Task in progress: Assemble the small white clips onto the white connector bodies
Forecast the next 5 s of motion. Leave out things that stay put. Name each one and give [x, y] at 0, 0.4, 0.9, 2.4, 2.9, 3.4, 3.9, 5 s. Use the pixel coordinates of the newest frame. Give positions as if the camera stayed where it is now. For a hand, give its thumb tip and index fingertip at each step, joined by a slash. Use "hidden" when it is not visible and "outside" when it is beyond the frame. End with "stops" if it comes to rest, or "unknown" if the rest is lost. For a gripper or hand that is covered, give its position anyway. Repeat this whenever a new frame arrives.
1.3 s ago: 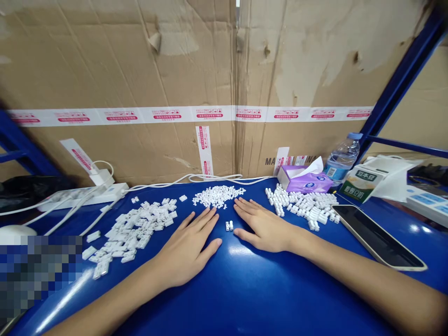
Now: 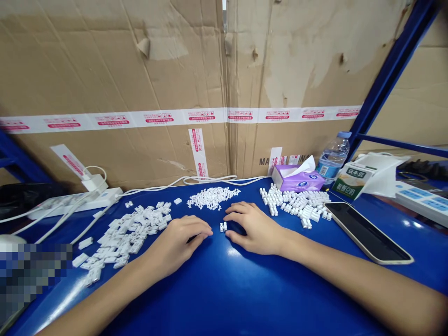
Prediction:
left hand: [207, 231]/[215, 237] [210, 232]/[219, 236] [217, 231]/[222, 237] [214, 230]/[219, 239] [214, 234]/[220, 240] [213, 237]/[220, 242] [215, 241]/[217, 218] [214, 242]/[212, 218]
right hand: [226, 234]/[221, 223] [225, 234]/[221, 229] [223, 235]/[220, 231] [220, 238]/[220, 234] [221, 238]/[220, 235] [228, 227]/[224, 224] [226, 234]/[227, 208] [226, 237]/[227, 211]

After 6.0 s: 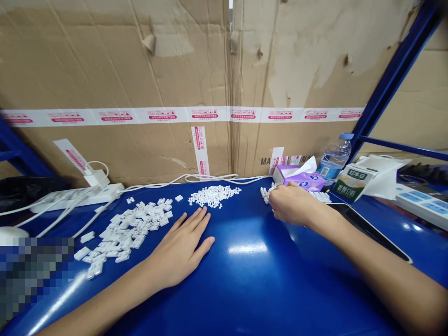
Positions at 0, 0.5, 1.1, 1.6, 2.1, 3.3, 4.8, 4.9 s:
white connector body: hidden hidden hidden hidden [202, 227] [220, 231] stops
left hand: [214, 238]/[214, 215] [212, 237]/[212, 217] [157, 215]/[161, 212] [168, 214]/[171, 212] [201, 230]/[207, 229] [217, 237]/[217, 233] [214, 236]/[214, 216] [213, 236]/[214, 216]
right hand: [282, 208]/[278, 212] [257, 213]/[260, 214] [250, 220]/[252, 220] [250, 221]/[251, 220] [249, 221]/[249, 220] [224, 238]/[218, 233] [228, 228]/[225, 202] [226, 226]/[221, 204]

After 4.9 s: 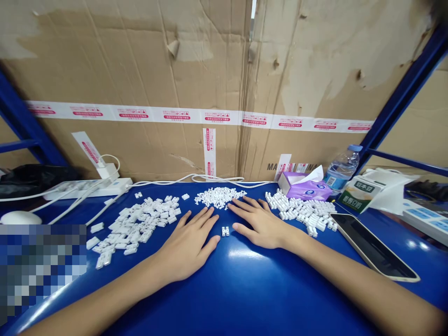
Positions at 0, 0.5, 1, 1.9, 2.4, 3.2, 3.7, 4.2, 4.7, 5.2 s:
left hand: [219, 237]/[220, 217] [219, 236]/[220, 218] [219, 236]/[220, 218] [218, 236]/[223, 221] [218, 238]/[226, 226] [219, 240]/[230, 231] stops
right hand: [232, 228]/[227, 206] [231, 225]/[226, 209] [231, 225]/[224, 206] [253, 213]/[243, 215] [256, 225]/[242, 231] [234, 228]/[228, 231] [231, 231]/[227, 233] [231, 229]/[227, 231] [233, 227]/[228, 231] [231, 232]/[227, 232]

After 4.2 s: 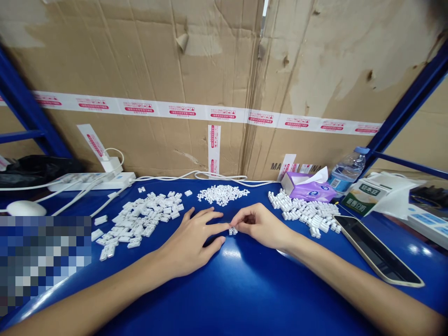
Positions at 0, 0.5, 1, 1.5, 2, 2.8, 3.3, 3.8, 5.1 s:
left hand: [221, 237]/[233, 228] [221, 237]/[233, 227] [220, 238]/[234, 229] [221, 237]/[235, 227] [221, 237]/[233, 226] [224, 239]/[227, 217] [221, 234]/[224, 218] [214, 222]/[218, 213] [217, 220]/[219, 226]
right hand: [234, 227]/[230, 228] [236, 225]/[230, 228] [234, 230]/[230, 229] [235, 233]/[233, 232] [239, 231]/[234, 230] [238, 234]/[234, 208] [237, 234]/[235, 208] [237, 234]/[235, 208] [236, 230]/[230, 225]

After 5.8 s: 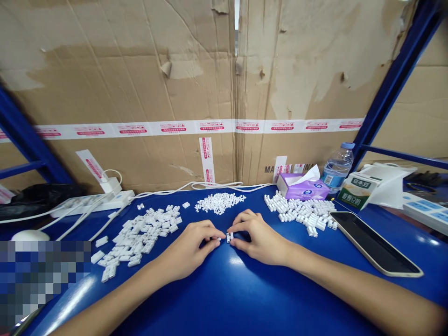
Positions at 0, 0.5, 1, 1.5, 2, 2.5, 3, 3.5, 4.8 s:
left hand: [220, 239]/[230, 243] [226, 242]/[227, 249] [225, 239]/[230, 245] [224, 240]/[233, 245] [224, 243]/[234, 247] [225, 244]/[229, 248] [218, 237]/[222, 222] stops
right hand: [230, 243]/[223, 236] [227, 252]/[222, 242] [226, 252]/[223, 244] [226, 251]/[224, 241] [226, 252]/[226, 243] [229, 246]/[227, 240] [232, 246]/[228, 220] [232, 247]/[230, 218] [253, 231]/[250, 233]

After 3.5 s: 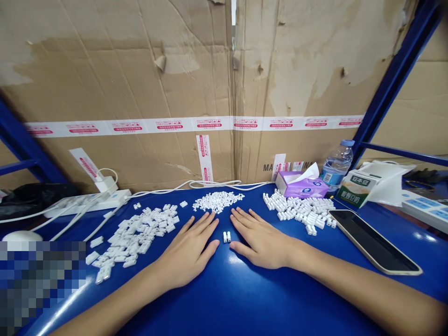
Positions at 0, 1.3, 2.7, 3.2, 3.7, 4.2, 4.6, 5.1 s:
white connector body: hidden hidden hidden hidden hidden [203, 240] [218, 241] [226, 236]
left hand: [219, 242]/[223, 220] [219, 241]/[223, 221] [165, 219]/[170, 215] [148, 235]/[163, 229] [194, 235]/[194, 238] [201, 243]/[206, 238] [219, 245]/[220, 241] [224, 240]/[225, 238]
right hand: [229, 247]/[228, 217] [252, 230]/[249, 232] [253, 224]/[252, 225] [252, 224]/[252, 226] [252, 225]/[251, 225] [251, 226]/[250, 225] [247, 230]/[242, 228] [241, 233]/[235, 230]

